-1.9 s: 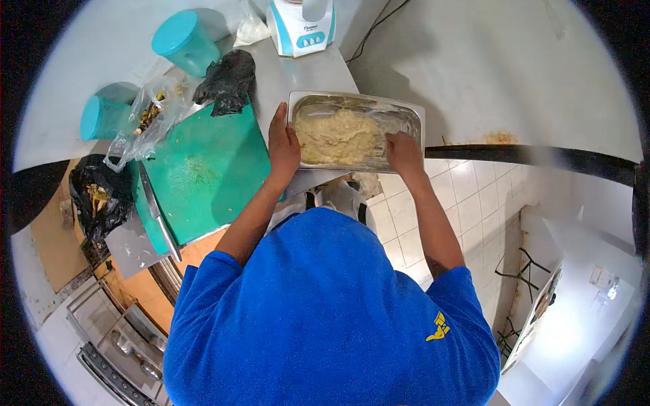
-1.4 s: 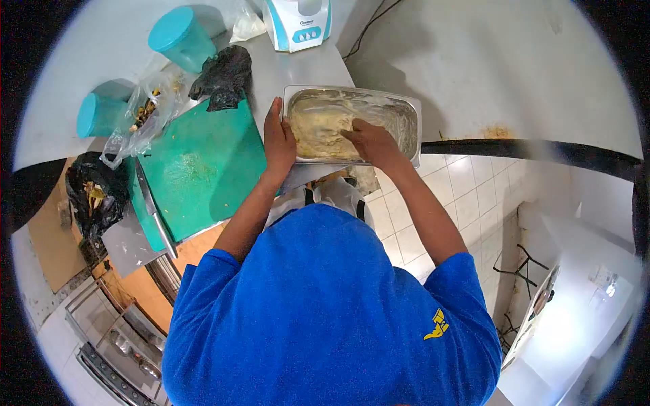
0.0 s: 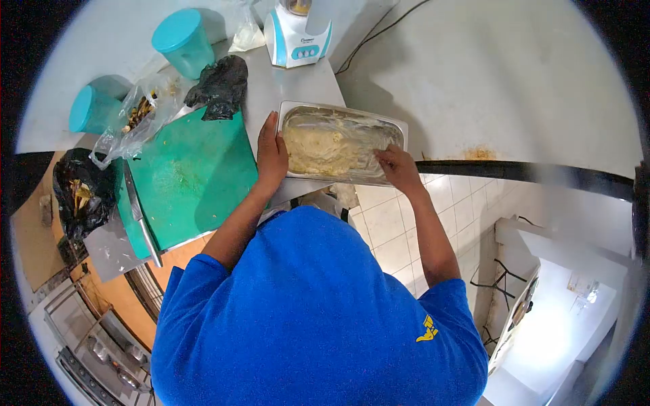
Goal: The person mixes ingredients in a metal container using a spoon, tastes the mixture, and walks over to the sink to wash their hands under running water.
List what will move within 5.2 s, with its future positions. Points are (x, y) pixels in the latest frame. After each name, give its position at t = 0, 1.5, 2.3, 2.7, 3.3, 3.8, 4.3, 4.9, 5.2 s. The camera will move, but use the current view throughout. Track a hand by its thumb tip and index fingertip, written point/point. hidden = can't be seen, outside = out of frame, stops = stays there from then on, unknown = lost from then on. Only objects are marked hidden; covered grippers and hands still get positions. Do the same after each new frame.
metal spoon: (370, 152) (346, 160) (388, 133) (439, 125) (443, 120) (363, 132) (368, 139) (381, 161) (391, 178)
left hand: (279, 134)/(274, 114) (285, 133)/(280, 109) (290, 200)/(274, 187) (286, 240)/(273, 233) (262, 256)/(246, 251) (254, 250)/(239, 244) (253, 256)/(238, 250) (261, 294)/(245, 287) (241, 271)/(230, 262)
right hand: (382, 160)/(375, 154) (351, 165)/(349, 159) (408, 139)/(401, 131) (454, 138)/(456, 130) (455, 133)/(465, 127) (379, 144)/(375, 137) (380, 151)/(378, 148) (388, 164)/(385, 164) (395, 186)/(398, 178)

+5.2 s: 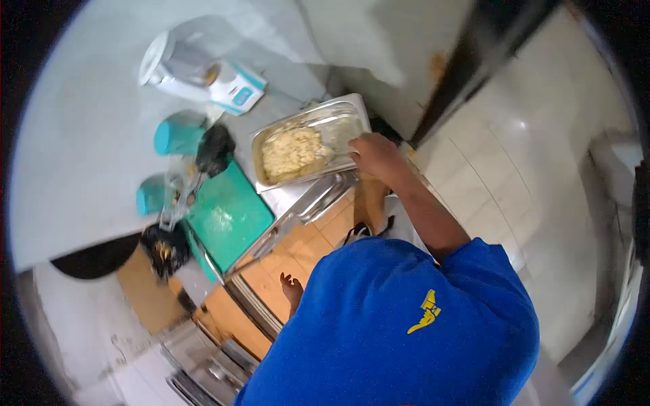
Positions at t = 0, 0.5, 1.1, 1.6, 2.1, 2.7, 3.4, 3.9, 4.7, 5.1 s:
left hand: (295, 279)/(284, 272) (304, 255)/(304, 253) (373, 255)/(374, 254) (442, 198)/(437, 198) (559, 202)/(557, 196) (581, 222)/(578, 220) (625, 248)/(624, 246) (605, 281)/(605, 279) (596, 325)/(596, 324) (592, 334)/(592, 334)
right hand: (351, 158)/(355, 148) (366, 218)/(374, 214) (516, 200)/(514, 192) (574, 190)/(572, 184) (589, 255)/(586, 252) (609, 253)/(608, 252) (583, 325)/(583, 323) (597, 335)/(596, 334) (569, 373)/(568, 372) (558, 394)/(558, 391)

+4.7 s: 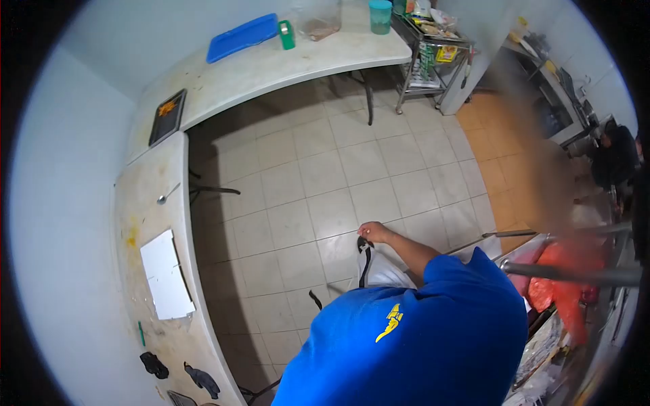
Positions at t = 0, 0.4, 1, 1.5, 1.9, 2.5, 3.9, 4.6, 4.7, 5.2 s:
left hand: (293, 343)/(292, 344) (287, 304)/(288, 309) (278, 274)/(277, 275) (319, 268)/(318, 271) (356, 245)/(349, 252) (358, 217)/(345, 223) (390, 135)/(382, 141) (448, 112)/(447, 116) (452, 112)/(450, 117) (494, 120)/(493, 123)
right hand: (360, 234)/(358, 233) (393, 168)/(390, 176) (391, 165)/(384, 174) (356, 134)/(363, 141) (356, 108)/(358, 110) (399, 88)/(399, 92) (467, 91)/(467, 97) (508, 84)/(507, 87) (512, 87)/(512, 90) (525, 80)/(524, 81)

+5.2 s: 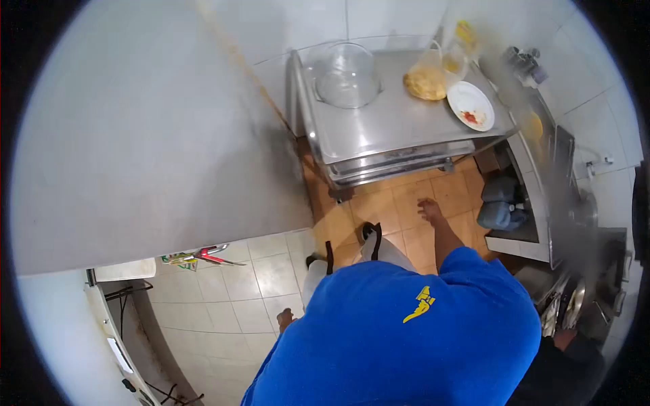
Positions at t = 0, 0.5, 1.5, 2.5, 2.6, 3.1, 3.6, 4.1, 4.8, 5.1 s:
white curved faucet spout: hidden hidden (604, 174) (606, 154) (606, 154) (604, 161) stops
white faucet handle: (590, 171) (590, 171) (594, 186) (595, 179) stops
left hand: (286, 307)/(288, 306) (312, 288)/(310, 288) (402, 228)/(399, 232) (584, 140)/(581, 145) (586, 138)/(584, 142) (578, 158)/(579, 164) (580, 162)/(579, 167) (571, 160)/(572, 162) (562, 160)/(566, 162) (562, 164)/(567, 166)
right hand: (420, 201)/(417, 200) (497, 193)/(496, 193) (590, 187)/(590, 187) (610, 150)/(604, 148) (611, 152)/(605, 150) (584, 160)/(576, 158) (576, 164)/(569, 159) (577, 164)/(573, 159) (572, 165)/(571, 162) (572, 164)/(571, 164)

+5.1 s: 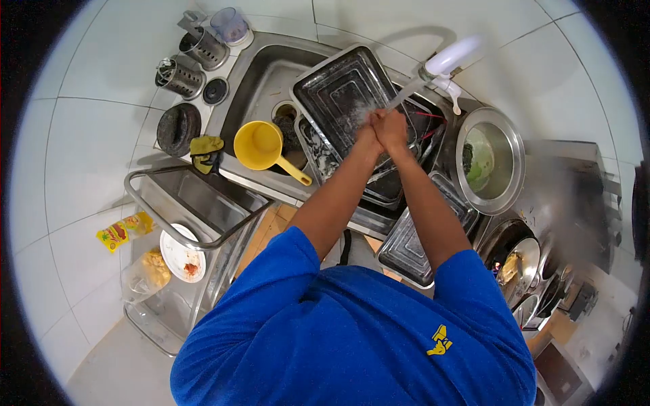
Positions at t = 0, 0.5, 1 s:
left hand: (368, 117)/(379, 111) (372, 107)/(390, 107) (379, 101)/(393, 96)
right hand: (376, 118)/(377, 114) (374, 101)/(363, 110) (456, 107)/(452, 98)

